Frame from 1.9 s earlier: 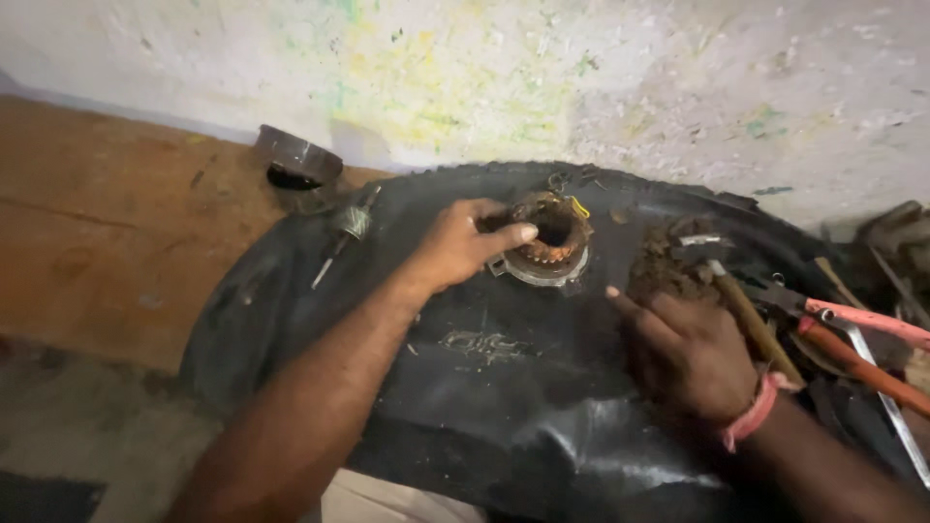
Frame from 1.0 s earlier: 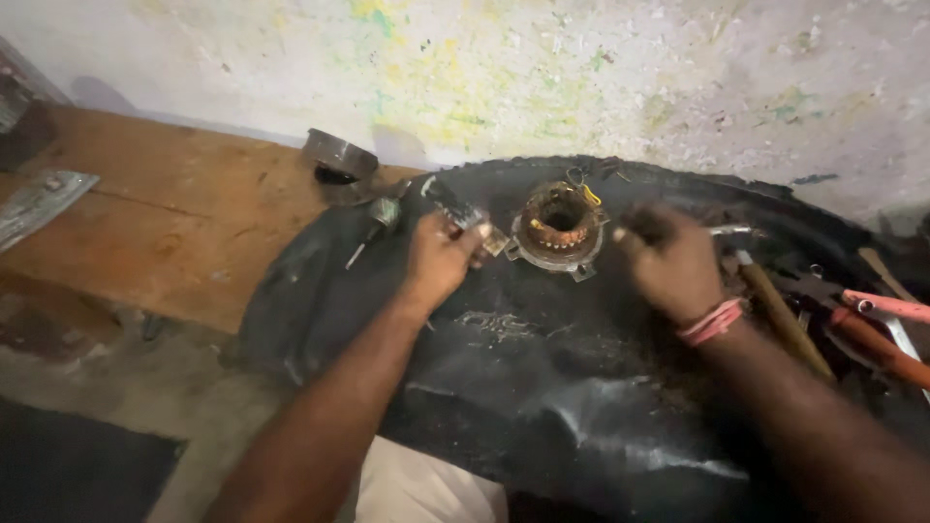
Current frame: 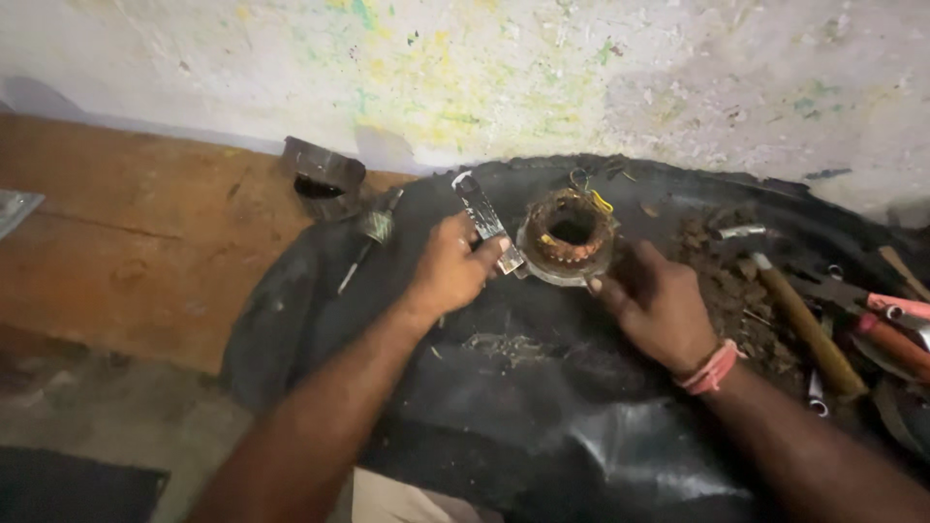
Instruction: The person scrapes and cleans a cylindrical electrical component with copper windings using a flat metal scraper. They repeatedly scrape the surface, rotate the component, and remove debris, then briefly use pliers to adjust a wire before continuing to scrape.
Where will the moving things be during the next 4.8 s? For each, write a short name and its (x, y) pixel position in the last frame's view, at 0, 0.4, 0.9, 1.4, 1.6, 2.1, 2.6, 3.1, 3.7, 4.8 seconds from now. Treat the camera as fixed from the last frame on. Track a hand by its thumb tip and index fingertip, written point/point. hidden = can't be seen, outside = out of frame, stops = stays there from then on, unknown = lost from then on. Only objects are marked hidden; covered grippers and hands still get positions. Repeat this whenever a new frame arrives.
flat metal scraper blade: (487, 222) (489, 225) (491, 225) (494, 231) (493, 228) (496, 238) (490, 235) (491, 235) (498, 240) (480, 229)
left hand: (504, 242)/(500, 241) (507, 243)/(501, 243) (509, 245)/(503, 242) (511, 256)/(511, 247) (513, 252)/(510, 246) (514, 261)/(504, 259) (507, 259)/(502, 256) (511, 255)/(496, 257) (515, 262)/(510, 257) (500, 252)/(492, 253)

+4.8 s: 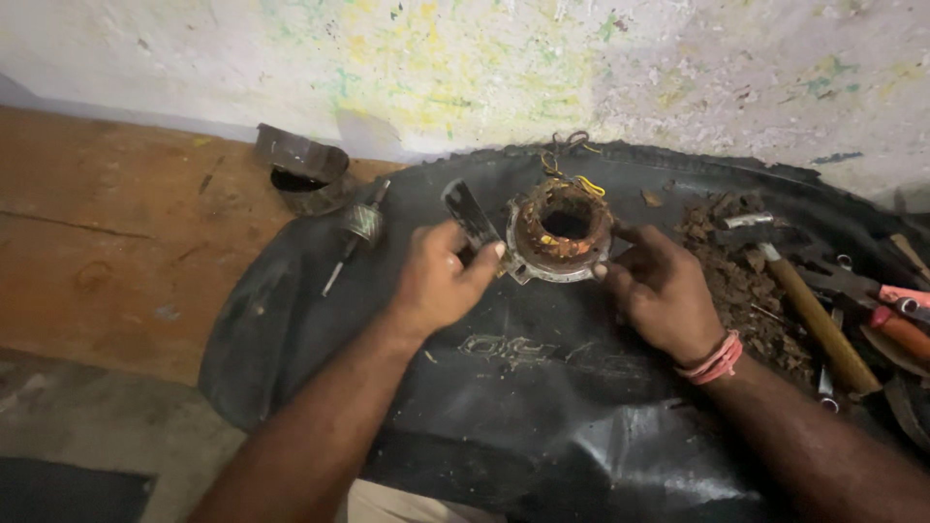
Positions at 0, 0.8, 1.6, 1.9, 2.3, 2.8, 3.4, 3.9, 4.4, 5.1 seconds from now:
flat metal scraper blade: (475, 222) (456, 199) (485, 185) (494, 154) (490, 157) (503, 148) (482, 158) (493, 188) (490, 180) (490, 200)
left hand: (497, 247)/(488, 247) (476, 213)/(468, 225) (500, 212)/(496, 191) (508, 188)/(495, 167) (502, 191)/(492, 175) (512, 182)/(503, 168) (498, 190)/(488, 171) (505, 209)/(494, 198) (500, 204)/(486, 205) (504, 209)/(497, 212)

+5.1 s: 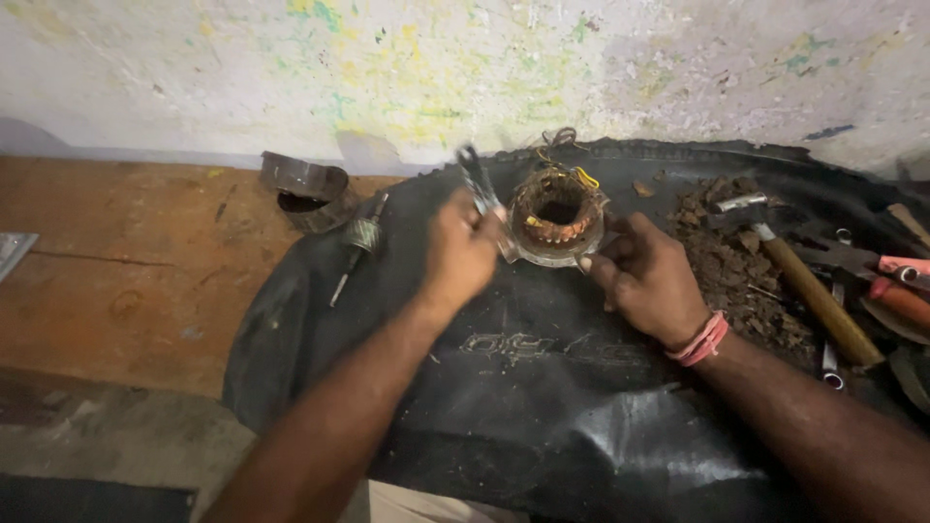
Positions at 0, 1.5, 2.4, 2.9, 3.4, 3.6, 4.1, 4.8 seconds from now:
flat metal scraper blade: (487, 203) (575, 274) (555, 265) hidden hidden hidden hidden (643, 183)
left hand: (501, 210)/(494, 214) (498, 207)/(486, 202) (515, 237)/(515, 213) (515, 237)/(515, 214) (515, 238)/(515, 210) (515, 239)/(513, 212) (513, 237)/(513, 211) (536, 156)/(524, 193)
right hand: (587, 259)/(597, 231) (640, 310)/(592, 263) (603, 303)/(576, 263) (594, 283)/(584, 264) (631, 308)/(612, 277) (600, 305)/(588, 277) (596, 300)/(579, 272) (645, 191)/(632, 186)

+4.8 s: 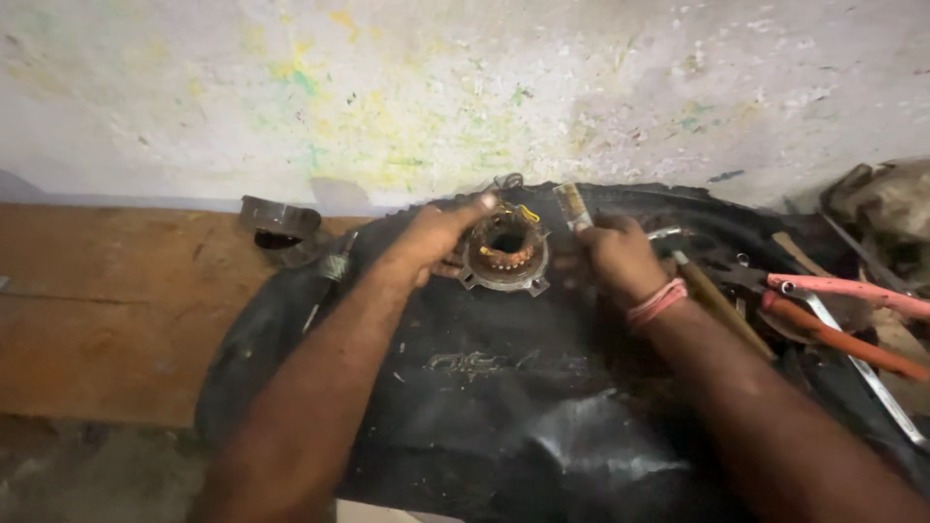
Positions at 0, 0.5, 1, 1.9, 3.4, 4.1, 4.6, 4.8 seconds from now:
motor stator with copper windings: (506, 247) (516, 253) (519, 271) (497, 254) (514, 278) (520, 285) stops
flat metal scraper blade: (580, 221) (613, 215) (613, 229) (581, 235) (688, 179) (623, 226) (590, 237) (590, 236)
left hand: (488, 199)/(480, 231) (486, 255)/(486, 234) (498, 287)/(487, 239) (511, 278)/(474, 221) (539, 353)/(544, 316) (510, 310)/(477, 211) (536, 335)/(500, 218) (537, 333)/(501, 217)
right hand: (581, 228)/(572, 224) (617, 217)/(590, 218) (621, 237)/(591, 234) (589, 241)/(577, 245) (713, 196)/(683, 148) (614, 233)/(610, 241) (577, 247)/(579, 233) (576, 258)/(575, 235)

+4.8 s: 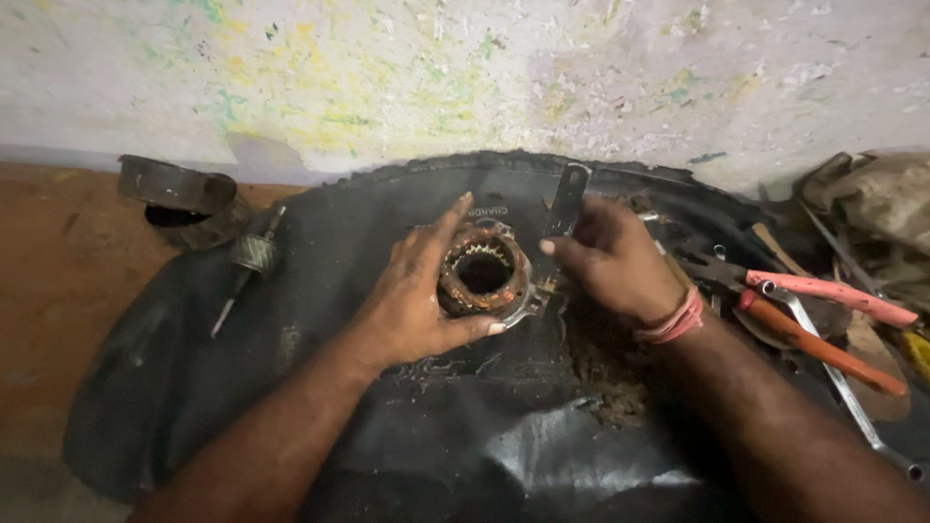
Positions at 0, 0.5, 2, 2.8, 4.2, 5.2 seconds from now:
motor stator with copper windings: (485, 273) (485, 274) (486, 277) (483, 277) (482, 300) (488, 278)
flat metal scraper blade: (562, 221) (548, 240) (563, 247) (569, 238) hidden (653, 287)
pliers with red-orange handles: (777, 301) (777, 301) (777, 301) (777, 301) (630, 299) (635, 349)
left hand: (498, 333)/(460, 196) (497, 333)/(459, 200) (491, 327)/(454, 199) (490, 328)/(453, 197) (693, 310)/(662, 256) (507, 325)/(456, 189)
right hand: (546, 247)/(544, 219) (540, 257)/(531, 225) (552, 261)/(552, 242) (563, 233)/(566, 214) (658, 366)/(642, 314) (654, 396)/(651, 368)

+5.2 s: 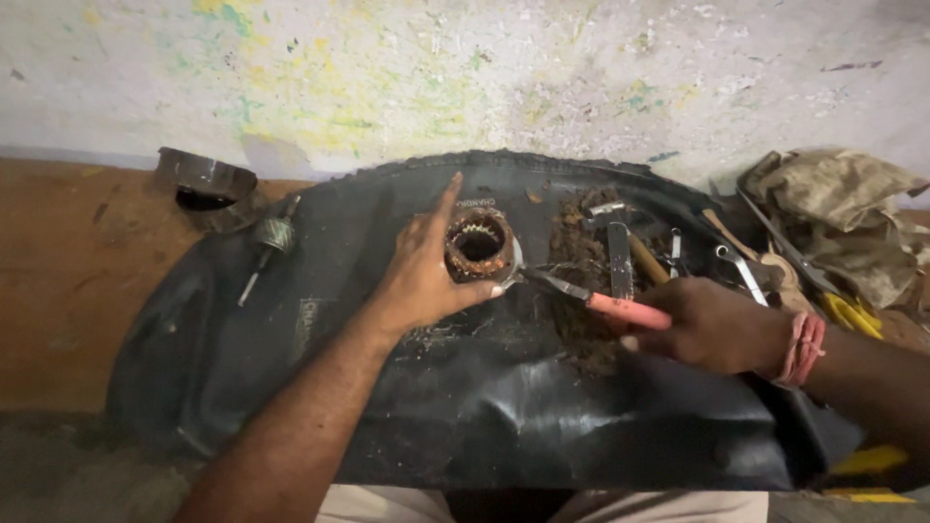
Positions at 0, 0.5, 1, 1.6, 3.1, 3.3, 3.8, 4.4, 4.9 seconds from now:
flat metal scraper blade: (619, 261) (619, 261) (619, 261) (619, 261) (619, 232) (592, 230) (329, 242) (406, 246) (403, 253)
pliers with red-orange handles: (603, 302) (593, 299) (594, 301) (597, 300) (713, 251) stops
left hand: (496, 295)/(451, 178) (497, 298)/(459, 184) (493, 294)/(450, 200) (494, 290)/(451, 196) (403, 210)/(386, 191) (448, 236)/(430, 198) (327, 240)/(334, 243) (424, 258)/(408, 268) (424, 268)/(416, 277)
right hand: (622, 347)/(620, 329) (609, 345)/(629, 330) (620, 348)/(601, 325) (616, 332)/(603, 308) (626, 252)/(641, 226) (583, 262)/(592, 258) (535, 342)/(525, 325) (485, 313)/(501, 210) (481, 311)/(495, 217)

